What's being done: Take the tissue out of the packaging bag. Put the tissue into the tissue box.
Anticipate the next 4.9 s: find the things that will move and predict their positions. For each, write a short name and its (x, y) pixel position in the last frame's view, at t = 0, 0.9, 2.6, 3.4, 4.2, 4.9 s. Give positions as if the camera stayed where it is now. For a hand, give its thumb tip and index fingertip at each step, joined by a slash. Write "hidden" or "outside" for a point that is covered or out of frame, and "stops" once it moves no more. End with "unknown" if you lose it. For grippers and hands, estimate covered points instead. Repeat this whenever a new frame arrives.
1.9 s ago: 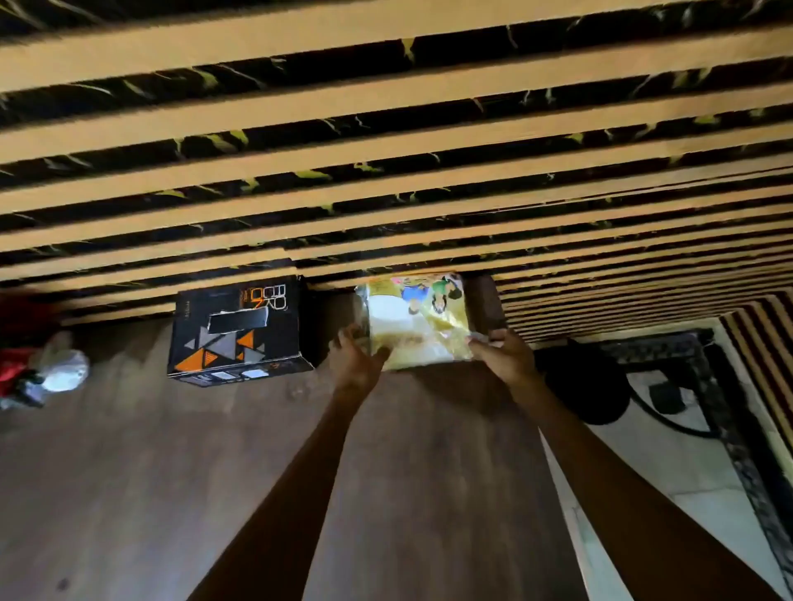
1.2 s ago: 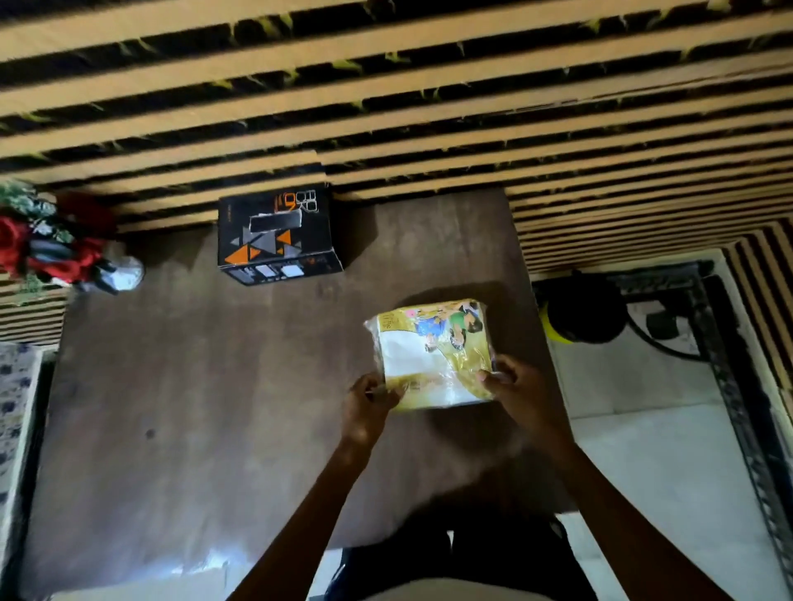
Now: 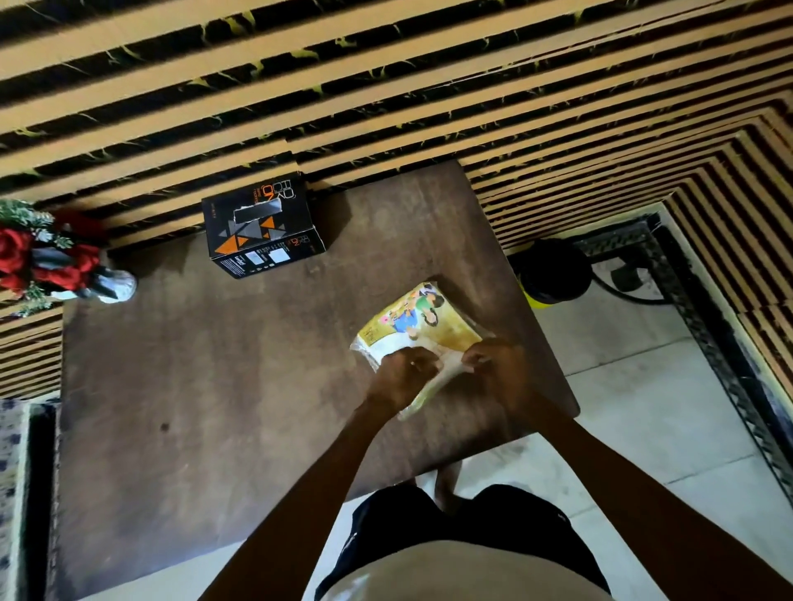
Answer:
clear and yellow plastic packaging bag: (416, 340) (448, 344) (388, 320) (423, 306) stops
stack of white tissues with orange border: (414, 348) (451, 353) (462, 320) (471, 383) (462, 387) (462, 387)
black tissue box with orange and grey triangles: (263, 226) (263, 226) (263, 226) (263, 226) (263, 226) (258, 266)
left hand: (434, 367)/(433, 361) (452, 352)/(451, 357) (339, 324)/(338, 318) (377, 333)/(373, 335) (229, 263)/(206, 260) (229, 308)/(216, 293)
right hand: (475, 367)/(466, 365) (516, 358)/(513, 361) (486, 317)/(487, 306) (494, 368)/(497, 352) (314, 240)/(329, 227) (273, 276)/(308, 259)

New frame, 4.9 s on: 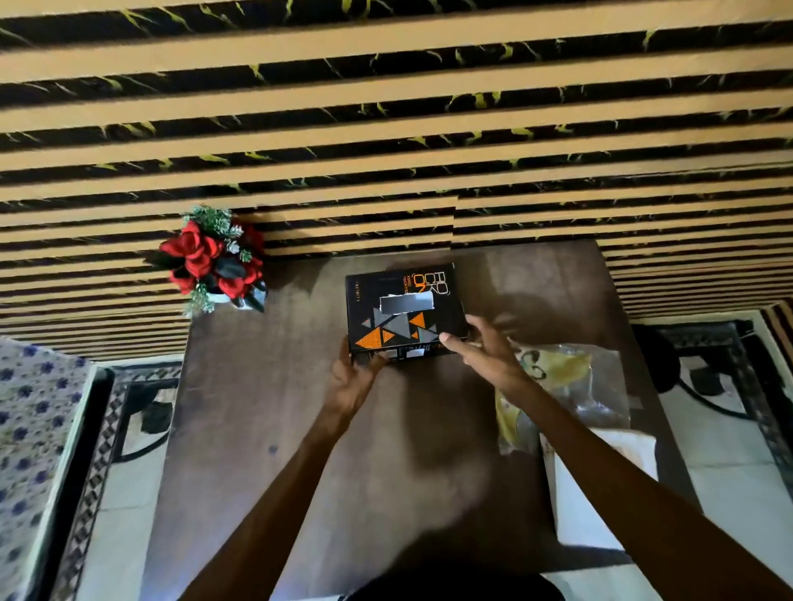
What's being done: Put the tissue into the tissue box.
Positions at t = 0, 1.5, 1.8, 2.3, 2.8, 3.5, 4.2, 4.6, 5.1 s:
stack of white tissues with orange border: (600, 488) (600, 488) (600, 488) (600, 488) (602, 488) (583, 500) (484, 473) (465, 464) (449, 481)
black tissue box with orange and grey triangles: (405, 312) (364, 448) (363, 447) (357, 452) (358, 452) (361, 449) (364, 450) (339, 459) (333, 462)
left hand: (385, 355)/(368, 334) (367, 514)/(370, 462) (369, 512)/(371, 462) (418, 473)/(420, 437) (459, 494)/(446, 413) (447, 500)/(448, 407) (447, 526)/(450, 410) (411, 517)/(418, 407) (408, 527)/(411, 406)
right hand: (440, 336)/(460, 319) (426, 462)/(427, 457) (475, 467)/(468, 456) (474, 461)/(476, 451) (618, 484)/(630, 474) (611, 519)/(602, 497) (511, 492)/(511, 446) (499, 475)/(495, 442) (485, 484)/(475, 459)

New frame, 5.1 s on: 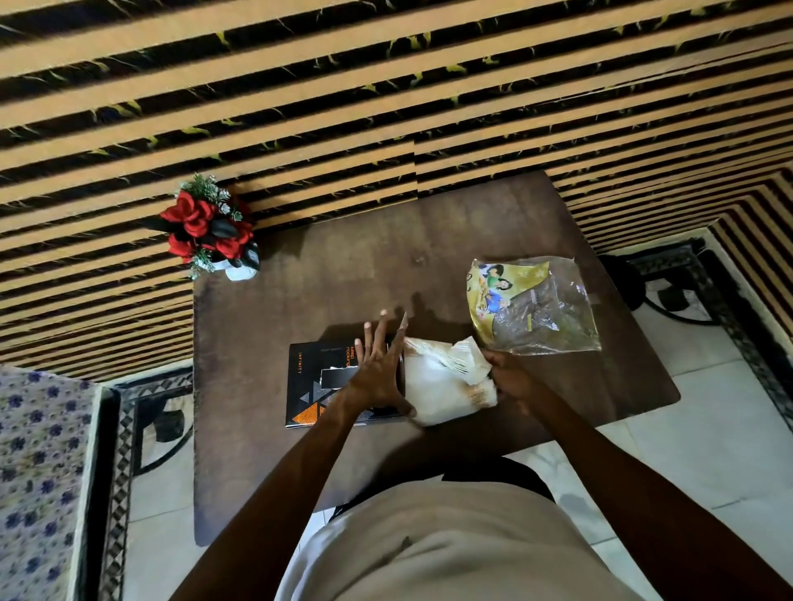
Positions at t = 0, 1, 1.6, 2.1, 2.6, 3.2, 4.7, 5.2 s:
stack of white tissues with orange border: (449, 379) (432, 377) (433, 372) (429, 378) (426, 375) (421, 378) (400, 356) hidden
left hand: (419, 414)/(404, 317) (399, 414)/(399, 340) (397, 413)/(402, 354) (397, 412)/(399, 345) (393, 411)/(403, 388) (401, 412)/(410, 395) (375, 417)/(355, 334) (416, 419)/(411, 331)
right hand: (478, 372)/(467, 358) (460, 354)/(449, 356) (468, 352)/(457, 365) (453, 375)/(446, 370) (429, 378)/(436, 375) (434, 369)/(439, 365) (395, 373)/(395, 364) (436, 369)/(444, 363)

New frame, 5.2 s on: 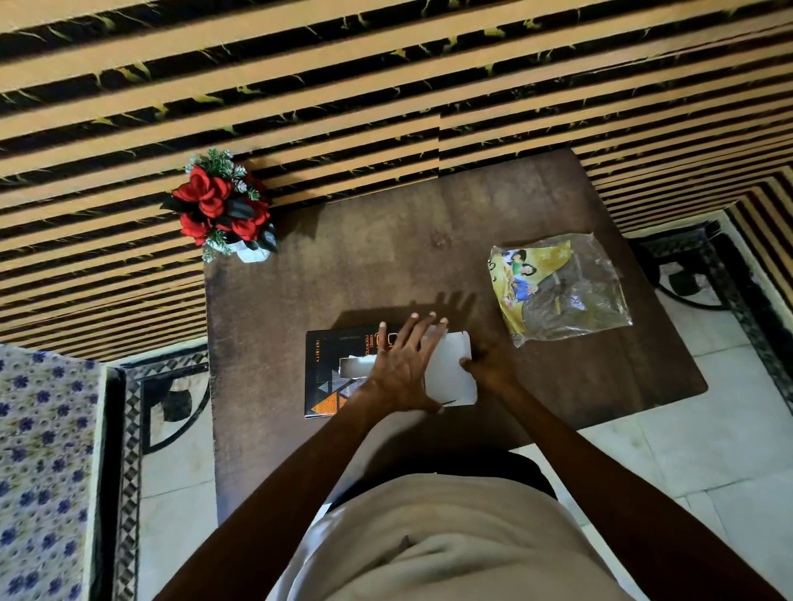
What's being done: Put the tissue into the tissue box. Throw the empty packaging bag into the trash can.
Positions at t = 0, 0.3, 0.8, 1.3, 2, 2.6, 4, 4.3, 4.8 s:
clear and yellow plastic packaging bag: (558, 288) (558, 288) (558, 288) (558, 288) (558, 288) (558, 288) (639, 272) (703, 251) (736, 220)
black tissue box with orange and grey triangles: (367, 371) (365, 371) (366, 369) (362, 367) (380, 225) (379, 193) (396, 200) (396, 200) hidden
left hand: (445, 411)/(439, 321) (452, 406)/(439, 326) (411, 355)/(409, 316) (338, 373)/(312, 361) (349, 245)/(336, 213) (358, 211)/(332, 187) (683, 268)/(677, 256) (740, 257)/(737, 240) (742, 215)/(743, 205)
right hand: (461, 359)/(467, 352) (460, 362)/(463, 355) (433, 361)/(437, 349) (414, 353)/(412, 342) (414, 234)/(424, 218) (411, 197)/(425, 181) (688, 270)/(672, 262) (787, 237)/(748, 245) (767, 217)/(776, 216)

